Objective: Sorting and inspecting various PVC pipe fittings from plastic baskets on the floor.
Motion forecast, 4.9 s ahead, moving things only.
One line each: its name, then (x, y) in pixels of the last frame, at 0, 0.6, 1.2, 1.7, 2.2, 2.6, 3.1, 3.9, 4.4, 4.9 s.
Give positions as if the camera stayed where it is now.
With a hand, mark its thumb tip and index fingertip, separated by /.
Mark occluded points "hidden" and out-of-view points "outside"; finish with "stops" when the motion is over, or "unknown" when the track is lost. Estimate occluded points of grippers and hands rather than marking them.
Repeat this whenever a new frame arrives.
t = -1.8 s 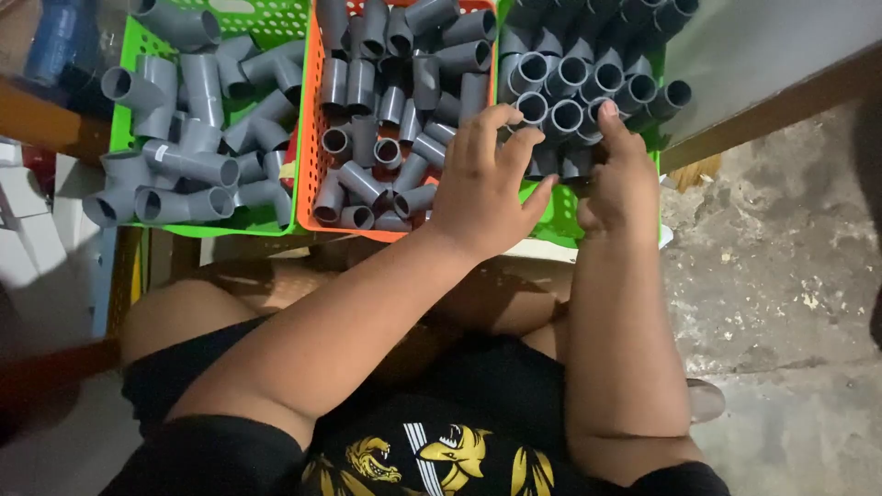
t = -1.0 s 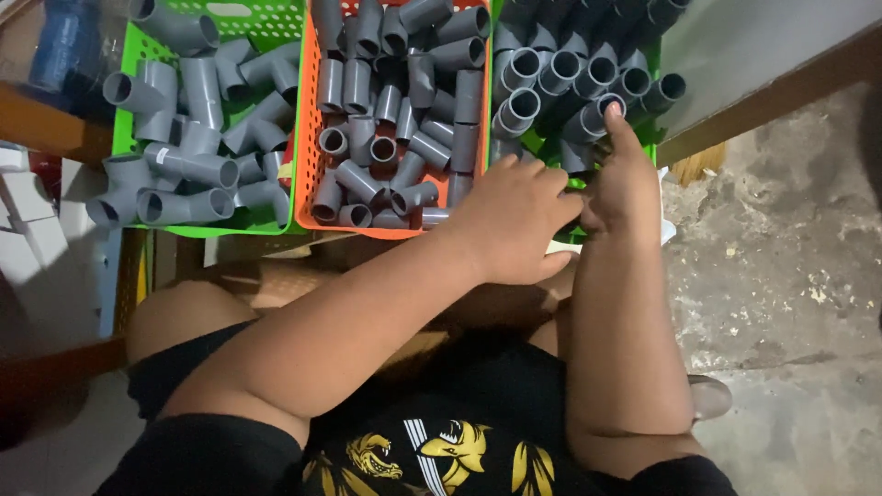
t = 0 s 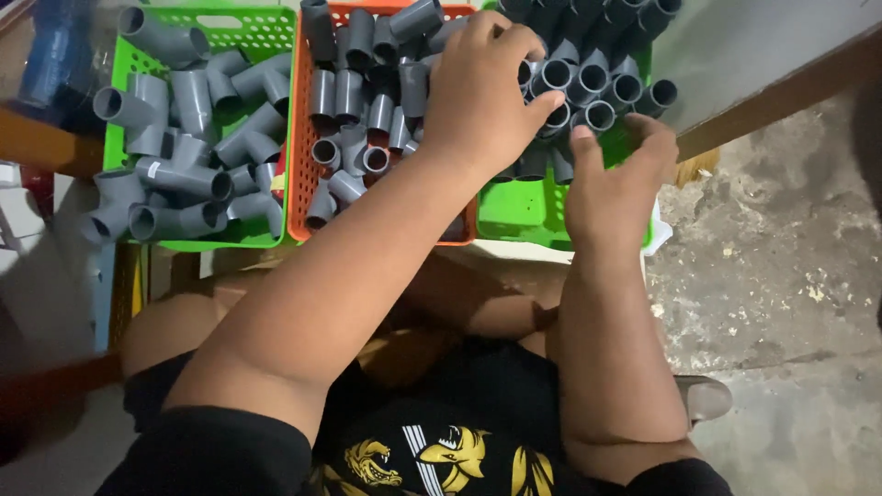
gray PVC tee fitting with white label: (183, 176) (183, 176) (183, 176) (183, 176) (183, 176) (186, 152) (184, 157) (302, 108) (348, 135) (348, 161)
short gray PVC pipe: hidden hidden hidden hidden hidden hidden hidden hidden (401, 127) (399, 166)
left hand: (548, 99)/(535, 63) (556, 96)/(540, 66) (505, 151)/(490, 74) (347, 174)/(313, 133) (123, 155)/(79, 138) (169, 162)/(156, 152) (179, 161)/(110, 115) (321, 131)/(286, 104) (337, 182)/(325, 118) (317, 179)/(325, 108)
right hand: (586, 134)/(631, 119) (571, 154)/(612, 133) (572, 151)/(618, 135) (535, 145)/(576, 110) (240, 203)/(212, 138) (218, 196)/(161, 113) (205, 156)/(196, 112) (395, 183)/(385, 156) (415, 148)/(435, 109) (415, 180)/(419, 139)

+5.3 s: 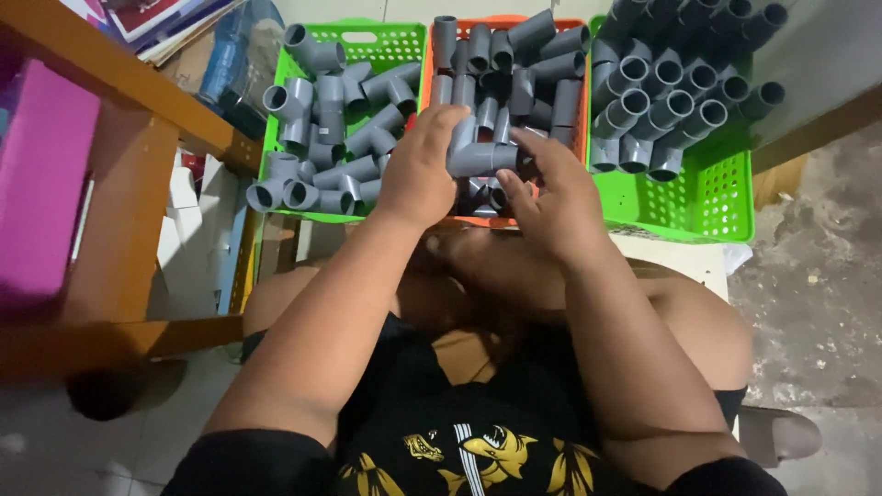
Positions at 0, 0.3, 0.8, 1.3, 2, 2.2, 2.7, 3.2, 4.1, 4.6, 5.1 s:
gray PVC tee fitting with white label: (466, 156) (466, 157) (465, 155) (464, 154) (460, 155) (462, 155) (461, 158) (463, 157) (446, 135) (462, 130) (453, 131)
short gray PVC pipe: (507, 157) (506, 164) (503, 162) (502, 162) (501, 163) (501, 163) (500, 165) (501, 165) (449, 104) (465, 97) (431, 100)
left hand: (447, 173)/(467, 105) (445, 170)/(469, 104) (445, 175)/(464, 105) (446, 174)/(463, 106) (442, 171)/(462, 106) (446, 174)/(463, 109) (445, 174)/(462, 111) (447, 175)/(464, 114) (482, 159)/(447, 119) (482, 161)/(456, 117) (474, 150)/(415, 74)
right hand: (504, 174)/(513, 132) (509, 161)/(519, 165) (505, 161)/(516, 173) (489, 185)/(508, 143) (507, 160)/(506, 175) (492, 183)/(504, 152) (502, 166)/(508, 172) (502, 159)/(510, 165) (487, 196)/(502, 198) (496, 204)/(510, 176) (505, 188)/(505, 155)

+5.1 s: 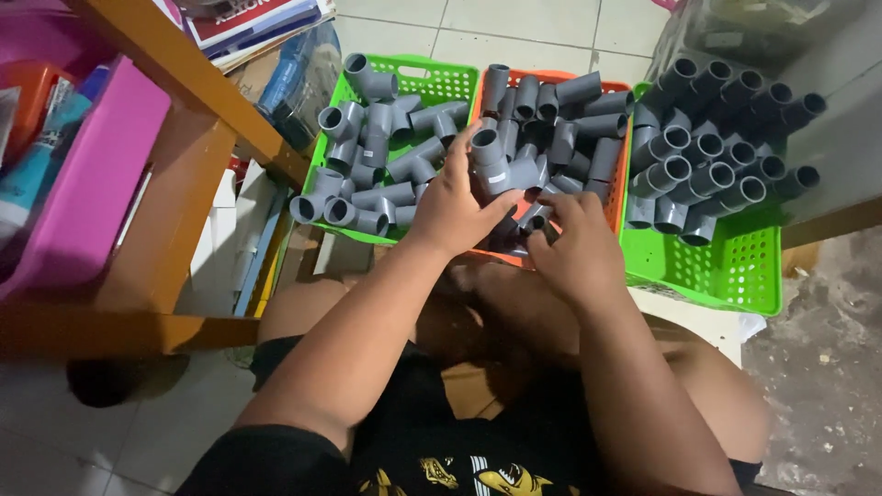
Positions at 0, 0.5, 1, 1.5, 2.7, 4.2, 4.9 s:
gray PVC tee fitting with white label: (504, 176) (505, 168) (513, 172) (523, 182) (515, 173) (522, 181) (512, 180)
short gray PVC pipe: (487, 146) (461, 139) (464, 158) (467, 174) (461, 168) stops
short gray PVC pipe: hidden (579, 238) (570, 199) (578, 196) (579, 194) (575, 194) (560, 197)
left hand: (521, 196)/(475, 121) (518, 168)/(454, 123) (514, 169)/(460, 145) (514, 181)/(471, 166) (511, 164)/(468, 152) (506, 170)/(470, 161) (502, 157)/(481, 156)
right hand: (543, 234)/(544, 203) (605, 195)/(602, 209) (578, 190)/(597, 174) (599, 183)/(617, 176) (595, 192)/(604, 175) (576, 198)/(587, 184) (561, 204)/(558, 174)

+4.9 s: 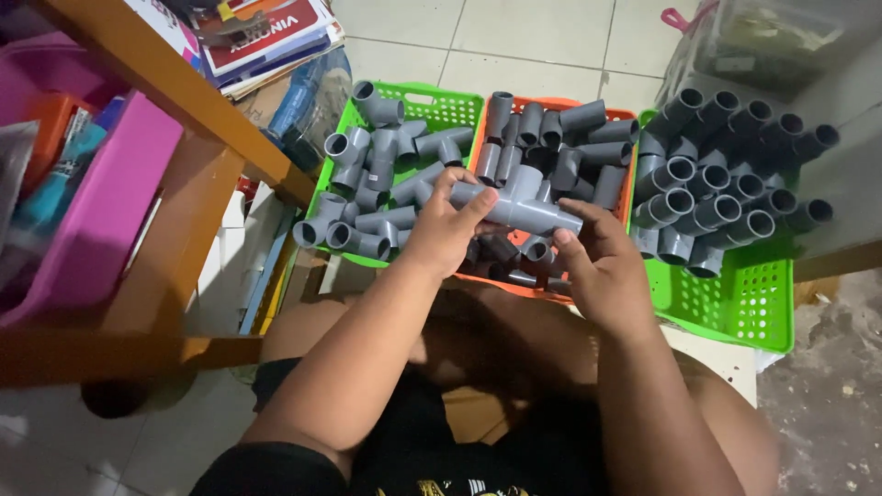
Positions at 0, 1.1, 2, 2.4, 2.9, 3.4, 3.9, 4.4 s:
left hand: (506, 184)/(486, 180) (503, 189)/(488, 181) (501, 188)/(487, 169) (497, 206)/(479, 179) (501, 211)/(482, 194) (496, 214)/(475, 197) (489, 212)/(469, 196) (491, 206)/(472, 192)
right hand: (566, 229)/(564, 199) (571, 220)/(561, 250) (554, 233)/(565, 222) (560, 235)/(571, 201) (566, 224)/(560, 257) (560, 225)/(559, 254) (548, 237)/(558, 235) (542, 249)/(555, 225)

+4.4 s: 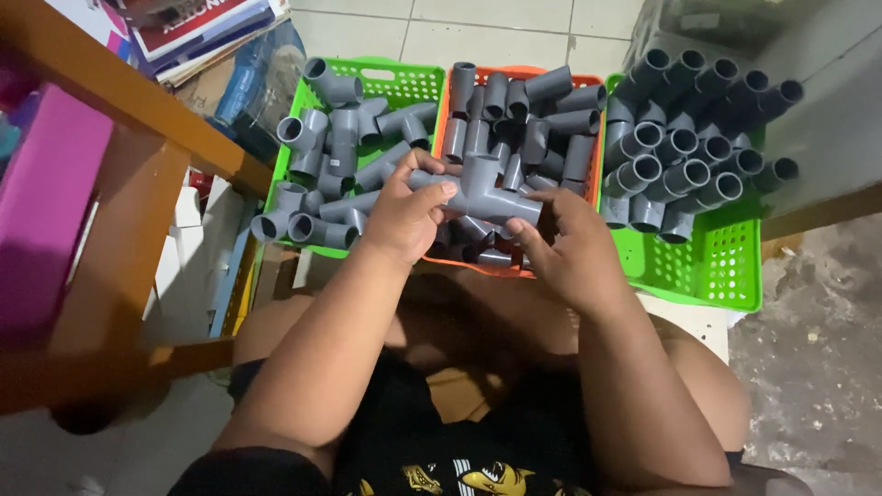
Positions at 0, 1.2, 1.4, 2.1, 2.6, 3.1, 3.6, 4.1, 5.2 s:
gray PVC tee fitting with white label: (477, 192) (473, 195) (479, 198) (475, 196) (471, 201) (468, 196) (473, 203) (482, 209) (467, 196)
short gray PVC pipe: (526, 211) (523, 213) (525, 217) (527, 215) (516, 226) (518, 217) (519, 227) (521, 227) (515, 215)
left hand: (457, 186)/(437, 172) (454, 181)/(434, 169) (458, 184)/(441, 171) (453, 187)/(434, 172) (451, 192)/(433, 177) (446, 180)/(430, 170) (462, 186)/(436, 178) (475, 208)/(441, 201) (457, 176)/(424, 182)
right hand: (513, 226)/(525, 200) (512, 229)/(530, 205) (529, 213)/(540, 234) (530, 218)/(534, 225) (518, 218)/(530, 232) (506, 229)/(532, 226) (498, 227)/(525, 221) (533, 198)/(529, 249) (500, 225)/(519, 217)

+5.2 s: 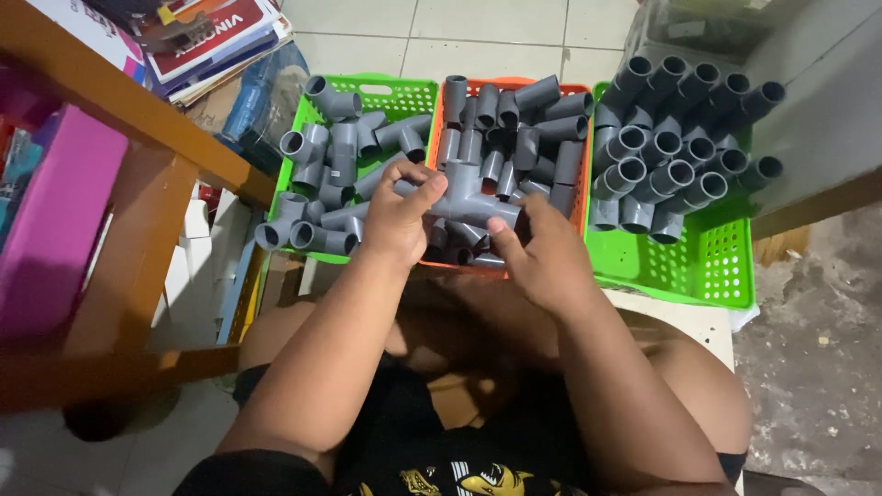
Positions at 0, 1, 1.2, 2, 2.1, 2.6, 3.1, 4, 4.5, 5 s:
gray PVC tee fitting with white label: (460, 197) (473, 198) (473, 214) (482, 194) (480, 193) (487, 201) (489, 205) (482, 211) (478, 228) (484, 231)
short gray PVC pipe: (407, 189) (423, 193) (434, 198) (425, 195) (422, 194) (429, 197) (430, 201) (424, 218) (418, 230) (429, 215)
short gray PVC pipe: (507, 215) (529, 216) (535, 218) (537, 206) (535, 206) (534, 218) (537, 220) (548, 218) (544, 220) (534, 226)
left hand: (450, 178)/(419, 184) (436, 171)/(449, 171) (428, 168)/(460, 180) (442, 176)/(457, 185) (436, 171)/(452, 183) (453, 184)/(449, 193) (457, 185)/(457, 193) (428, 199)/(446, 210) (478, 238)/(443, 211) (457, 201)/(436, 210)
right hand: (492, 225)/(512, 218) (520, 209)/(524, 214) (516, 230)/(535, 206) (527, 219)/(538, 183) (526, 216)/(536, 187) (548, 202)/(546, 229) (537, 212)/(541, 206) (543, 211)/(539, 199) (541, 222)/(534, 201) (542, 205)/(539, 240)

